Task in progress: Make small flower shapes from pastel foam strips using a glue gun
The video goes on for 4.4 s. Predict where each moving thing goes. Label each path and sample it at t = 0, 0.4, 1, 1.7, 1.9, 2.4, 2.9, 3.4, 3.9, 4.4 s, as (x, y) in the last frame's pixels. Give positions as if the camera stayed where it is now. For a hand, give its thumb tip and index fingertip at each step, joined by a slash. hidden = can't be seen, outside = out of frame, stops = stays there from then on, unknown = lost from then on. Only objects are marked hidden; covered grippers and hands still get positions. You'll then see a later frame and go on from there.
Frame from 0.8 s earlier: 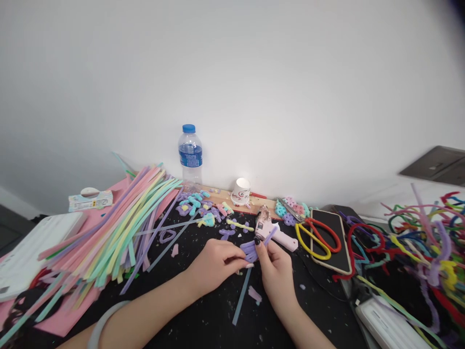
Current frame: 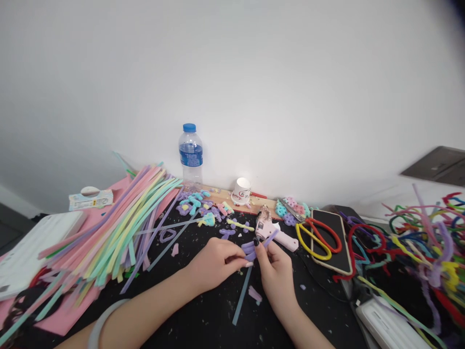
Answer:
folded purple fuzzy strip: (251, 250) (246, 258) (244, 264) (241, 262) (241, 254) (242, 258) (239, 253) (239, 238) (231, 237) (238, 253)
left hand: (249, 260)/(245, 264) (247, 259)/(245, 255) (249, 269)/(242, 268) (249, 256)/(237, 263) (246, 244)/(240, 251) (244, 250)/(243, 248) (243, 247)/(242, 247) (245, 246)/(247, 242) (242, 239)/(237, 251) (248, 263)/(237, 268)
right hand: (258, 243)/(260, 260) (247, 249)/(249, 267) (250, 249)/(257, 269) (251, 247)/(258, 260) (253, 244)/(259, 258) (250, 246)/(257, 259) (248, 246)/(253, 262) (253, 243)/(253, 256) (244, 252)/(246, 264) (248, 249)/(253, 266)

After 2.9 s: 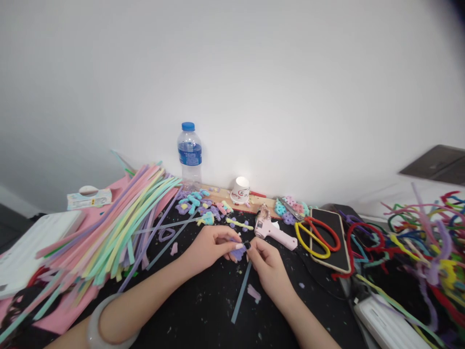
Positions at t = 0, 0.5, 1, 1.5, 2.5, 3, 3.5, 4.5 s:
folded purple fuzzy strip: (238, 252) (238, 237) (230, 236) (237, 252) (246, 243) (246, 241) (249, 238) (241, 239)
left hand: (242, 246)/(241, 246) (244, 244)/(246, 241) (241, 238)/(236, 249) (247, 262)/(236, 267) (246, 253)/(245, 257) (243, 252)/(247, 260) (240, 237)/(241, 235) (242, 241)/(242, 241)
right hand: (247, 244)/(252, 260) (252, 242)/(252, 254) (243, 250)/(245, 263) (247, 248)/(252, 265) (254, 241)/(259, 264) (253, 243)/(259, 264) (255, 241)/(254, 261) (247, 244)/(249, 241)

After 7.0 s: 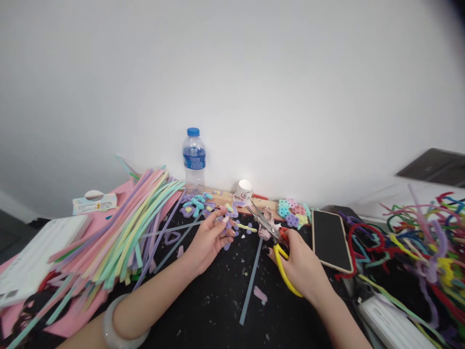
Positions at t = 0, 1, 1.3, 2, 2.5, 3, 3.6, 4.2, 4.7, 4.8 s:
folded purple fuzzy strip: (230, 215) (241, 234) (242, 239) (241, 238) (240, 240) (238, 241) (233, 233) (231, 223) (229, 216) (229, 216)
scissors with red and yellow handles: (277, 241) (262, 253) (261, 254) (267, 260) (269, 260) (267, 261) (272, 250) (267, 256) stops
left hand: (231, 219)/(228, 213) (244, 235)/(242, 239) (247, 240)/(245, 243) (246, 236)/(245, 246) (244, 232)/(243, 248) (244, 235)/(241, 247) (239, 229)/(241, 232) (232, 220)/(225, 218) stops
right hand: (273, 248)/(281, 242) (260, 260)/(271, 262) (259, 262)/(271, 264) (261, 268)/(272, 276) (258, 266)/(273, 279) (257, 263)/(271, 282) (272, 254)/(275, 274) (261, 268)/(268, 277) (262, 266)/(273, 272) (262, 270)/(272, 272)

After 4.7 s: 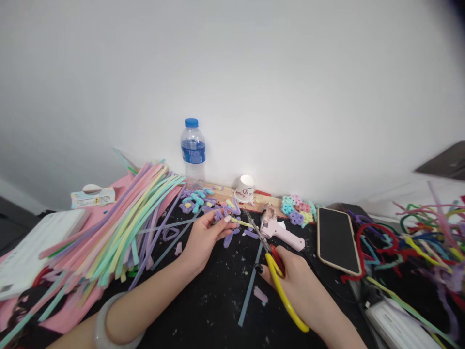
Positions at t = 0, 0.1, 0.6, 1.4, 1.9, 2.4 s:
folded purple fuzzy strip: (229, 213) (230, 213) (233, 220) (241, 229) (240, 232) (239, 233)
scissors with red and yellow handles: (269, 253) (268, 255) (264, 258) (260, 260) stops
left hand: (232, 217)/(229, 215) (232, 218)/(227, 216) (237, 224)/(233, 223) (245, 235)/(243, 237) (247, 235)/(243, 245) (247, 235)/(246, 250)
right hand: (264, 267)/(275, 273) (263, 271)/(274, 273) (261, 274)/(271, 272) (256, 269)/(269, 272) (254, 269)/(263, 278) (259, 267)/(261, 286)

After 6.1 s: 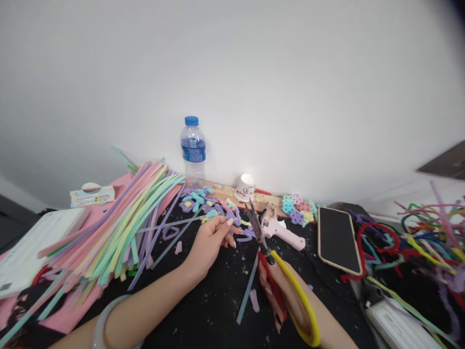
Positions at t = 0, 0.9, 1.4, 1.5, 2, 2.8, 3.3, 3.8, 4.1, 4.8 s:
folded purple fuzzy strip: (232, 217) (234, 221) (244, 232) (243, 232) (243, 229) (245, 232) (245, 233) (244, 232) (243, 231) (244, 237)
scissors with red and yellow handles: (267, 255) (259, 260) (260, 260) (259, 259) (258, 259) (258, 262) (257, 264) stops
left hand: (235, 219)/(235, 229) (232, 222)/(231, 241) (240, 233)/(241, 254) (239, 234)/(241, 257) (237, 231)/(237, 255) (239, 236)/(239, 255) (240, 238)/(238, 260) (239, 236)/(233, 256) (239, 236)/(232, 256) (241, 240)/(233, 260)
right hand: (263, 259)/(264, 282) (261, 272)/(269, 276) (260, 270)/(266, 268) (260, 270)/(263, 263) (259, 270)/(263, 269) (257, 274)/(265, 276) (257, 274)/(252, 282) unknown

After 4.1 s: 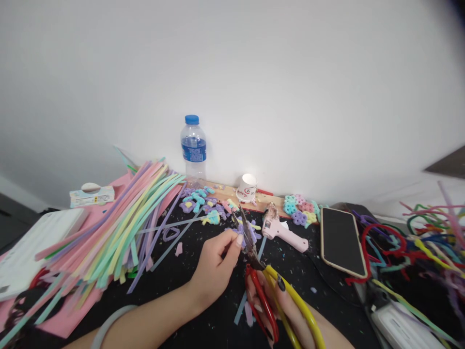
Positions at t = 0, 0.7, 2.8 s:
right hand: (272, 279)/(254, 298) (263, 271)/(252, 297) unknown

